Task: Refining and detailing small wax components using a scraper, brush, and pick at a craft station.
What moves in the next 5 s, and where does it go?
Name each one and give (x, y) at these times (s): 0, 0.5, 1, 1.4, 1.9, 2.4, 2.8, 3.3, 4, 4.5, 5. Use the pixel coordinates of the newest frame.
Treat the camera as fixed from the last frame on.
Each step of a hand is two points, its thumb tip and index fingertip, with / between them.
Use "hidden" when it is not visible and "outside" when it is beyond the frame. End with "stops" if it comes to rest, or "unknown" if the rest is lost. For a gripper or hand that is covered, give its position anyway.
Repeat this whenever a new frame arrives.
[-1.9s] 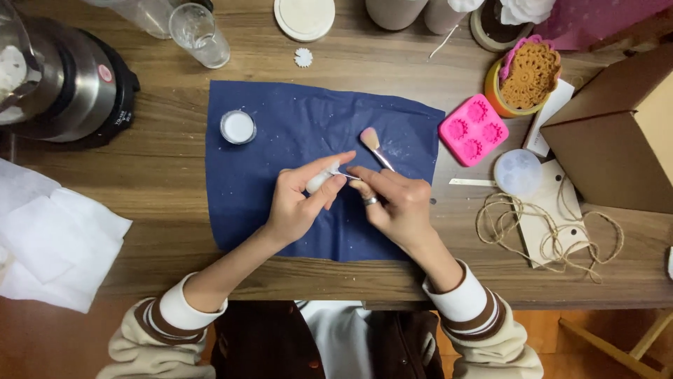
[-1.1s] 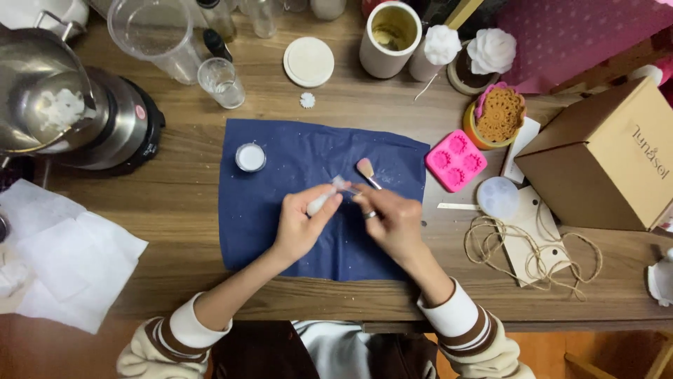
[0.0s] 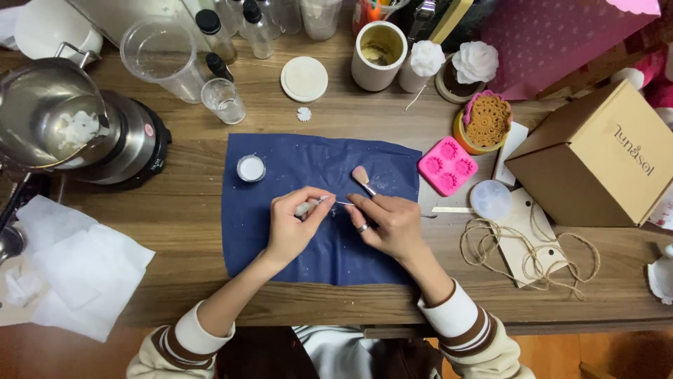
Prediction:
small white wax piece: (305, 208) (314, 213) (315, 208) (309, 200) (318, 206) (319, 211) (318, 211) (317, 212) (316, 212) (332, 230) (320, 202)
double-ended metal scraper: (376, 208) (378, 208) (379, 208) (377, 209) (373, 210) (369, 214) (375, 213) (378, 214) (376, 215) (397, 202) (378, 204)
left hand: (333, 201)/(334, 198) (336, 206)/(344, 200) (329, 203)/(329, 203) (322, 199)/(315, 189) (335, 209)/(327, 201) (340, 212)/(326, 209) (341, 210)/(325, 210) (339, 211)/(321, 218) (340, 207)/(319, 223) (354, 229)/(328, 245) (326, 201)/(333, 212)
right hand: (350, 209)/(351, 202) (355, 205)/(352, 197) (356, 206)/(352, 197) (354, 208)/(352, 200) (351, 208)/(348, 203) (348, 214)/(347, 212) (350, 210)/(350, 208) (354, 208)/(354, 206) (351, 209)/(352, 206) (370, 189)/(369, 185) (354, 203)/(356, 198)

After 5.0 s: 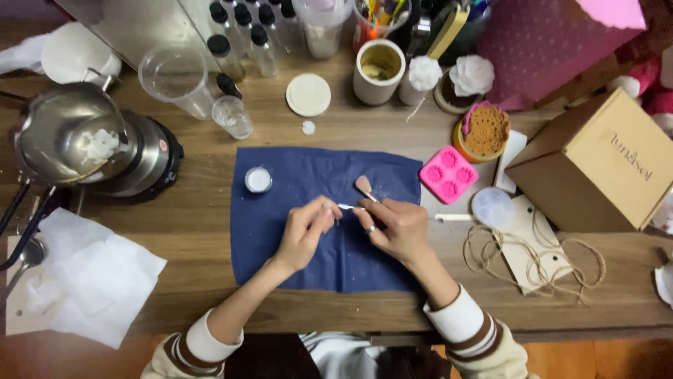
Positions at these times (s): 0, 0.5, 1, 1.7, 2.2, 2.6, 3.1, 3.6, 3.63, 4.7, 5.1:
small white wax piece: (325, 211) (317, 203) (332, 208) (334, 216) (318, 210) (323, 212) (318, 213) (318, 215) (318, 216) (300, 214) (291, 207)
double-ended metal scraper: (381, 212) (381, 218) (380, 220) (378, 225) (372, 221) (371, 217) (365, 220) (361, 218) (362, 218) (379, 212) (375, 215)
left hand: (330, 210)/(337, 220) (326, 203)/(324, 197) (331, 207)/(339, 217) (344, 222)/(351, 209) (333, 207)/(339, 203) (342, 219)/(336, 207) (334, 214)/(326, 208) (334, 214)/(323, 214) (334, 215)/(323, 215) (320, 208)/(318, 213) (314, 195)/(325, 194)
right hand: (358, 211)/(359, 206) (355, 214)/(355, 210) (356, 216)/(356, 217) (349, 223)/(349, 222) (355, 220)/(352, 214) (357, 217)/(359, 218) (352, 221)/(353, 222) (351, 220)/(352, 219) (351, 219)/(352, 219) (372, 213)/(374, 208) (364, 215)/(367, 212)

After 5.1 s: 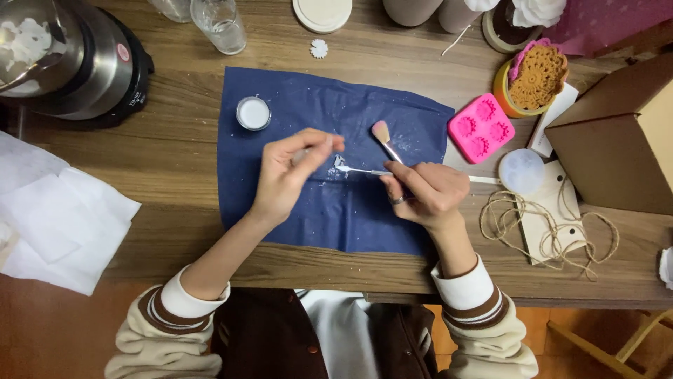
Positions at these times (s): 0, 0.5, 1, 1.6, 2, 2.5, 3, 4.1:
small white wax piece: (300, 156) (310, 168) (317, 178) (318, 171) (310, 161) (306, 162) (305, 161) (315, 152)
double-ended metal scraper: (400, 175) (394, 171) (398, 174) (400, 169) (413, 167) (395, 167) stops
left hand: (330, 143)/(343, 143) (343, 160)/(351, 155) (347, 176)/(354, 174) (347, 166)/(351, 170) (337, 152)/(341, 153) (335, 150)/(343, 150) (334, 151)/(339, 154) (318, 154)/(314, 126)
right hand: (387, 174)/(389, 169) (383, 170)/(382, 170) (388, 176)/(387, 172) (390, 168)/(391, 164) (402, 167)/(398, 157) (384, 167)/(383, 161) (385, 170)/(385, 165) (381, 171)/(381, 168)

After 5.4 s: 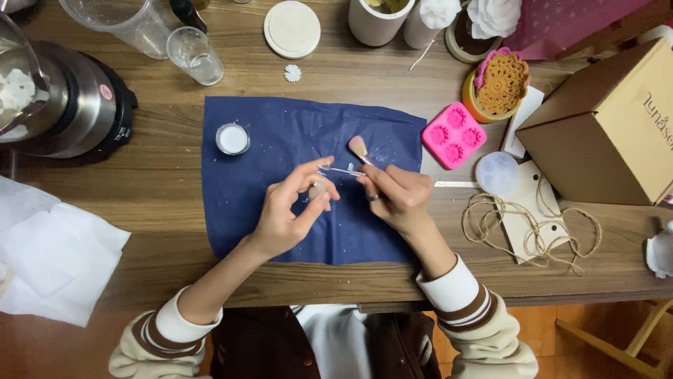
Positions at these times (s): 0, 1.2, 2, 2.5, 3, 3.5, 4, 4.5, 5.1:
small white wax piece: (317, 191) (304, 174) (308, 181) (305, 184) (303, 186) (302, 187) (294, 178) (307, 184) (304, 196)
double-ended metal scraper: (374, 177) (364, 185) (364, 186) (363, 186) (363, 185) (364, 185) (383, 179) (360, 191) (357, 196)
left hand: (325, 193)/(332, 159) (318, 183)/(322, 164) (326, 182)/(323, 180) (326, 180)/(314, 190) (324, 177)/(305, 198) (325, 177)/(300, 202) (327, 182)/(303, 190) (329, 184)/(318, 188) (329, 187)/(310, 200)
right hand: (363, 174)/(362, 173) (354, 186)/(355, 181) (350, 186)/(354, 183) (352, 185)/(354, 179) (353, 184)/(356, 175) (354, 183)/(357, 174) (370, 180)/(373, 174) (347, 192)/(353, 190) (341, 197)/(346, 201)

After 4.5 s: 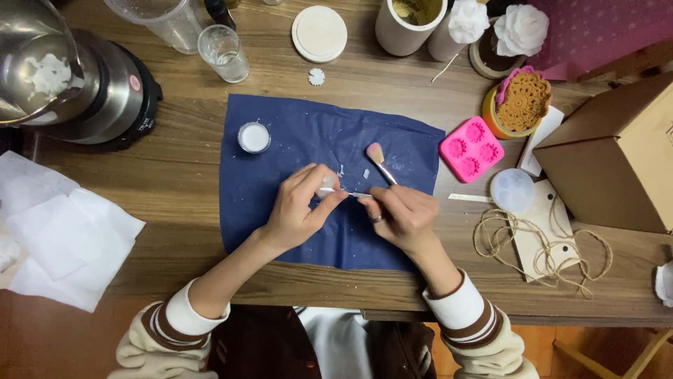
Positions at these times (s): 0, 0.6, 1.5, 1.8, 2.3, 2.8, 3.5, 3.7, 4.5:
small white wax piece: (325, 187) (320, 199) (311, 182) (309, 183) (309, 180) (309, 178) hidden hidden hidden
double-ended metal scraper: (376, 198) (373, 203) (385, 187) (396, 185) (392, 167) (443, 136) outside outside outside
small glass cup of white wax: (253, 138) (253, 138) (253, 138) (253, 138) (253, 138) (253, 138) (386, 202) (371, 154) (330, 173)
left hand: (347, 189)/(335, 192) (347, 192)/(326, 204) (330, 171)/(335, 170) (333, 172)/(326, 183) (330, 167)/(327, 163) (275, 145)/(248, 115) (431, 234)/(391, 143) (425, 166)/(396, 126) (400, 194)/(332, 135)
right hand: (364, 198)/(369, 196) (357, 203)/(361, 207) (370, 187)/(374, 189) (379, 186)/(385, 186) (393, 173)/(389, 157) (447, 153)/(477, 106) outside outside (654, 199)/(663, 145)

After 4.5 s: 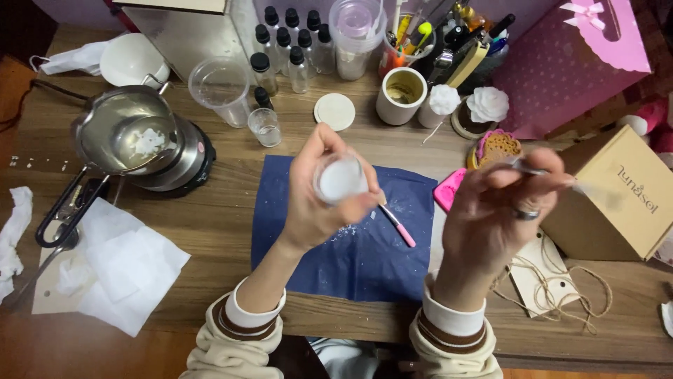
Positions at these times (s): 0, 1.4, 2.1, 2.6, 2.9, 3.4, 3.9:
double-ended metal scraper: (547, 175) (484, 245) (414, 220) (413, 219) (445, 218) (502, 225) (497, 242)
small glass cup of white wax: (340, 180) (350, 218) (352, 228) (351, 227) (347, 224) (350, 200) (350, 203)
left hand: (383, 197)/(341, 164) (397, 192)/(359, 196) (371, 192)/(354, 200) (377, 189)/(355, 198) (385, 189)/(356, 199) (384, 190)/(358, 182) (374, 179)/(354, 180)
right hand: (541, 197)/(537, 164) (449, 230)/(459, 218) (357, 223)/(355, 161) (352, 224)/(354, 159) (394, 203)/(393, 140) (432, 218)/(395, 194) (413, 215)/(399, 205)

